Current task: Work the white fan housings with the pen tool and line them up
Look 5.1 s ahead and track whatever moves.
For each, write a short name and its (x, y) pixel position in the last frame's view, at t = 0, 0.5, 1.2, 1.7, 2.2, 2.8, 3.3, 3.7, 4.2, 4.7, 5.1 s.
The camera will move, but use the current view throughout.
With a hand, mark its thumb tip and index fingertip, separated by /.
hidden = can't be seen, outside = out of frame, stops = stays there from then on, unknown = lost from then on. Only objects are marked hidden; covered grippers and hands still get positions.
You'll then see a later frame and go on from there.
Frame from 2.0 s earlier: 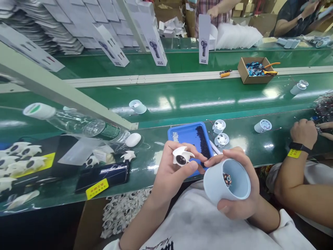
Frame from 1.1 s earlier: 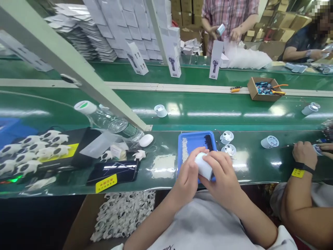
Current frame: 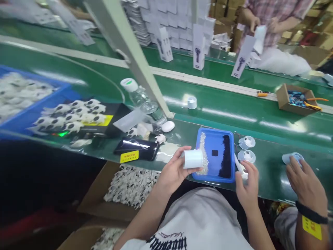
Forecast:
pale blue cylindrical fan housing: (193, 159) (179, 150) (183, 148) (195, 165) (200, 162) (201, 155) (199, 148) (189, 142) (163, 150) (160, 152) (168, 151)
white fan impeller: hidden (178, 148) (183, 146) hidden hidden hidden hidden (190, 141) hidden hidden hidden
white pen tool: (239, 166) (239, 162) (223, 152) (194, 142) (206, 142) (215, 138) (244, 135) (235, 132) (221, 154) (218, 154) (220, 146)
left hand: (192, 154)/(190, 150) (176, 150)/(178, 141) (187, 153)/(182, 143) (196, 166)/(193, 164) (194, 163)/(199, 163) (198, 159)/(200, 151) (201, 151)/(200, 143) (194, 146)/(189, 135) (162, 151)/(158, 150) (151, 150)/(154, 148) (161, 148)/(162, 149)
right hand: (236, 174)/(239, 163) (235, 160)/(239, 159) (220, 154)/(225, 153) (194, 162)/(195, 140) (198, 162)/(202, 137) (202, 148)/(206, 137) (230, 136)/(227, 141) (231, 131)/(224, 136) (220, 153)/(221, 153) (218, 154)/(218, 154) (219, 146)/(220, 145)

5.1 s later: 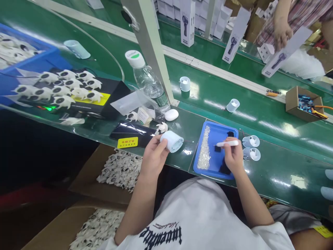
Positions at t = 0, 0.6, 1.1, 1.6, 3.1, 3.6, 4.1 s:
pale blue cylindrical fan housing: (172, 142) (167, 143) (179, 142) (201, 141) hidden hidden (245, 144)
white pen tool: (227, 144) (236, 135) (224, 144) (233, 158) hidden (237, 161) (245, 164)
left hand: (166, 138)/(166, 138) (160, 138)/(161, 140) (175, 136)/(173, 139) (199, 137)/(196, 139) unknown
right hand: (225, 143)/(225, 142) (233, 134)/(233, 136) (222, 145)/(221, 145) (230, 161)/(235, 156) (204, 210)/(194, 192) (229, 155)/(226, 158) (243, 160)/(231, 159)

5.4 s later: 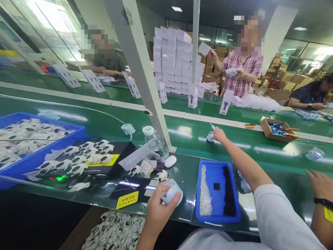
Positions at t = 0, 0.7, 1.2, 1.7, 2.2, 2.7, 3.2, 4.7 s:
pale blue cylindrical fan housing: (172, 192) (201, 188) (197, 181) (184, 183) (220, 189) (250, 223) (264, 211) outside
white fan impeller: hidden (201, 185) hidden hidden hidden hidden hidden (277, 221)
white pen tool: hidden (238, 152) (230, 179) (259, 204) hidden hidden hidden hidden
left hand: (177, 192)/(170, 191) (210, 192)/(202, 186) (202, 181)/(190, 180) (181, 174)/(178, 178) (220, 179)/(217, 180) (253, 209)/(250, 211) (241, 202)/(240, 205) (275, 234)/(274, 222)

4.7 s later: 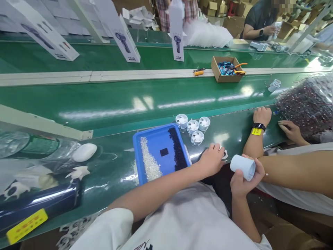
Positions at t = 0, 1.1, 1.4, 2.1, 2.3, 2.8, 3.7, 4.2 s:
pale blue cylindrical fan housing: (242, 167) (224, 147) (221, 147) (229, 146) (230, 146) (221, 158) (227, 122) (227, 122)
white fan impeller: (224, 153) (181, 150) (180, 149) hidden hidden hidden hidden hidden
pale blue cylindrical fan housing: (34, 121) (34, 121) (34, 121) (34, 121) (34, 121) (34, 121) (34, 121) (60, 114)
left hand: (222, 163)/(222, 155) (187, 153)/(184, 148) (184, 152)/(182, 149) (197, 150)/(198, 134) (192, 152)/(195, 147) (198, 165)/(199, 155) (116, 140)/(118, 136) (112, 112)/(105, 105)
right hand: (236, 169)/(252, 161) (218, 149)/(224, 140) (208, 154)/(202, 155) unknown

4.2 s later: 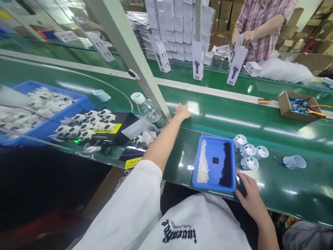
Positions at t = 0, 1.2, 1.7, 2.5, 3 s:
white pen tool: hidden (223, 170) (222, 171) (231, 168) (232, 167)
pale blue cylindrical fan housing: (177, 110) (169, 153) (160, 154) (163, 155) (171, 153)
left hand: (192, 115)/(189, 109) (169, 153)/(169, 152) (164, 155)/(164, 156) (164, 157)/(165, 157) (169, 156)/(168, 155)
right hand: (237, 187)/(236, 173) (224, 171)/(224, 169) (221, 171)/(222, 170) (233, 168)/(231, 166) (233, 167)/(230, 165)

